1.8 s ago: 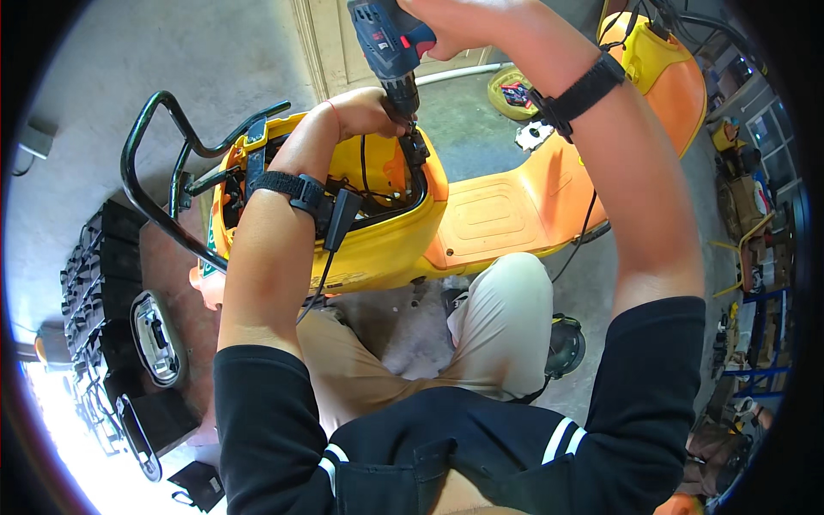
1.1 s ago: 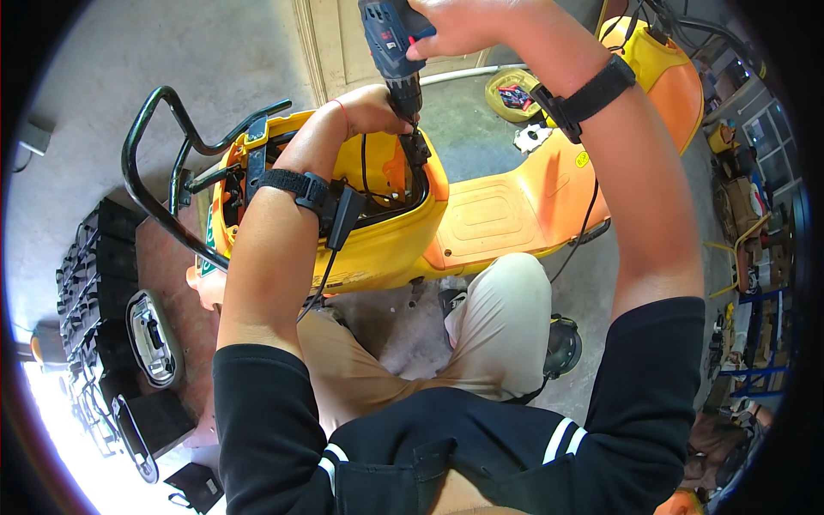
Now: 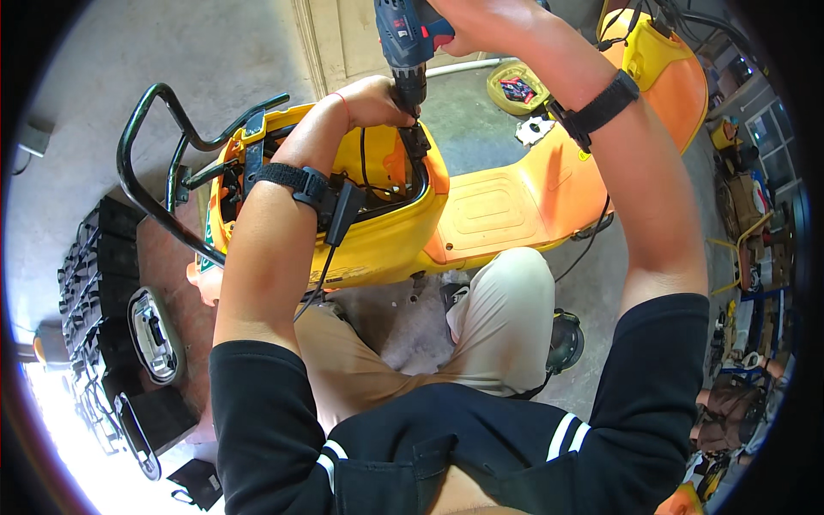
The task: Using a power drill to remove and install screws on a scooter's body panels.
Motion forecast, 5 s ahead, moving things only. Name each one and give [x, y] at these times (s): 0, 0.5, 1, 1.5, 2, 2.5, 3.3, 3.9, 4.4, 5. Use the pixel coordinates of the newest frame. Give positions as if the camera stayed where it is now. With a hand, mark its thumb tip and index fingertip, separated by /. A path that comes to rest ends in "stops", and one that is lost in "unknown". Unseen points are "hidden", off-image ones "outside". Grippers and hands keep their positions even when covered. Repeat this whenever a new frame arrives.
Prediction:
blue cordless power drill: [408, 31] [424, 38] [430, 33] [428, 32] [426, 36] [429, 37] [421, 38] [425, 37] stops
right hand: [456, 38]/[450, 16] [465, 48]/[465, 13] [485, 54]/[477, 28] [465, 57]/[461, 27] [468, 50]/[471, 10] [468, 45]/[474, 10] [463, 36]/[461, 6] [470, 32]/[465, 6] [469, 39]/[468, 10] [474, 40]/[472, 10]

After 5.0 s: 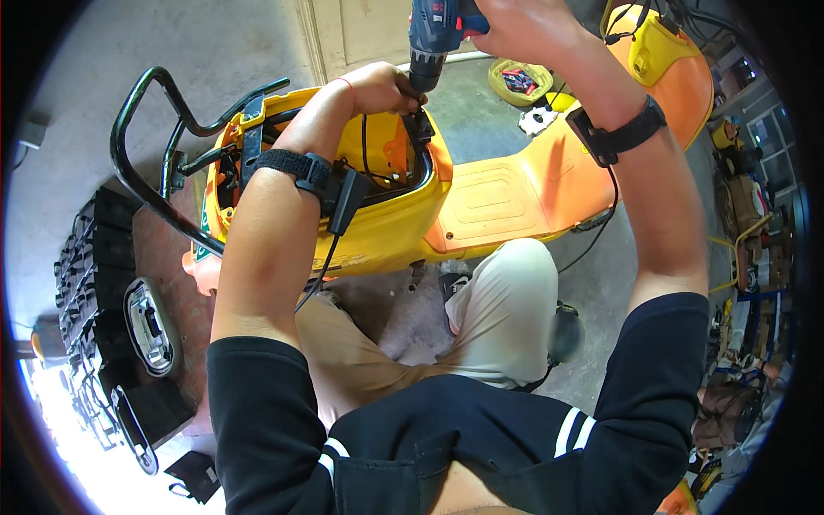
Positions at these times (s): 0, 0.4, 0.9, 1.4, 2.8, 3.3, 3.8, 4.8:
left hand: [413, 109]/[422, 103] [411, 109]/[419, 103] [409, 110]/[413, 104] [409, 108]/[414, 104] [469, 43]/[450, 0] [469, 40]/outside [459, 35]/outside [462, 24]/outside
right hand: [482, 27]/outside [476, 20]/outside [467, 18]/outside [476, 28]/[472, 2] [478, 35]/[478, 4] [480, 44]/[488, 8] [480, 33]/[482, 4] [478, 22]/outside

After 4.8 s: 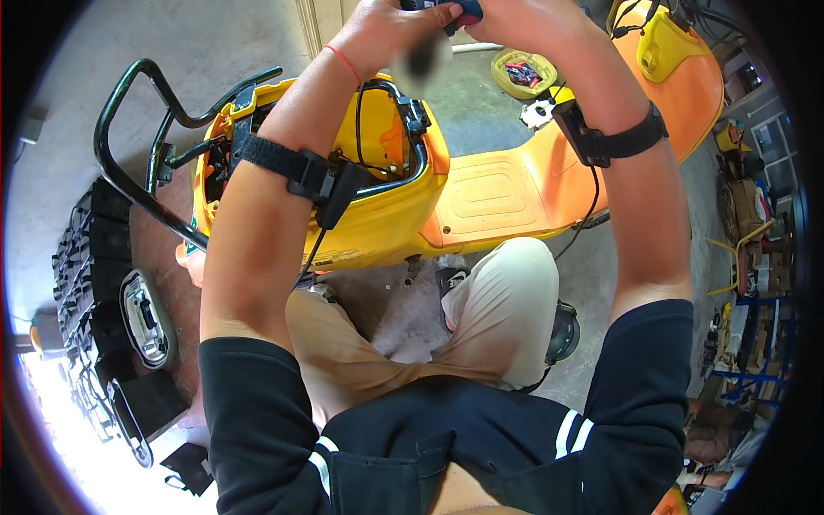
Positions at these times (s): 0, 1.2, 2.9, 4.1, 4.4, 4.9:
blue cordless power drill: [434, 12] [433, 9] [432, 18] [431, 36] stops

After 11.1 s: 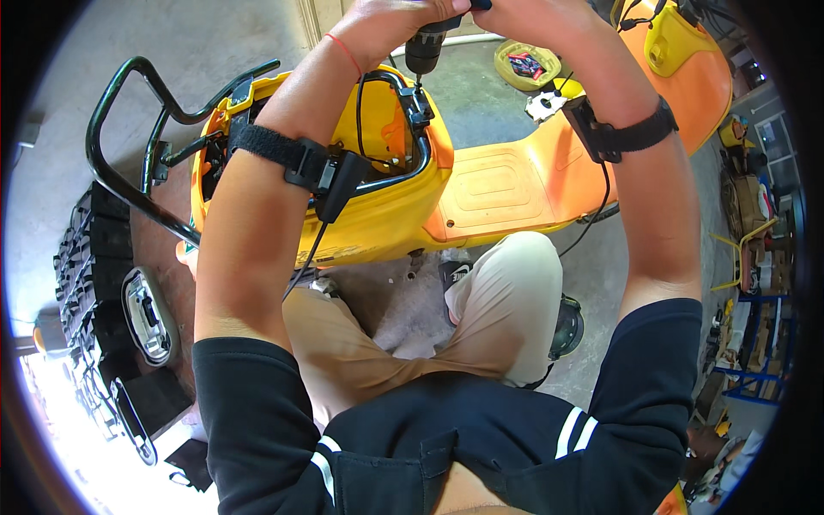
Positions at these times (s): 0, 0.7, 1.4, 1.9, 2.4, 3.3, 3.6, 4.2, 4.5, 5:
left hand: [468, 4]/outside [468, 5]/outside outside [471, 1]/outside outside [464, 3]/outside [461, 5]/outside outside outside outside
right hand: outside [482, 2]/outside [482, 0]/outside outside outside outside [481, 2]/outside outside stops

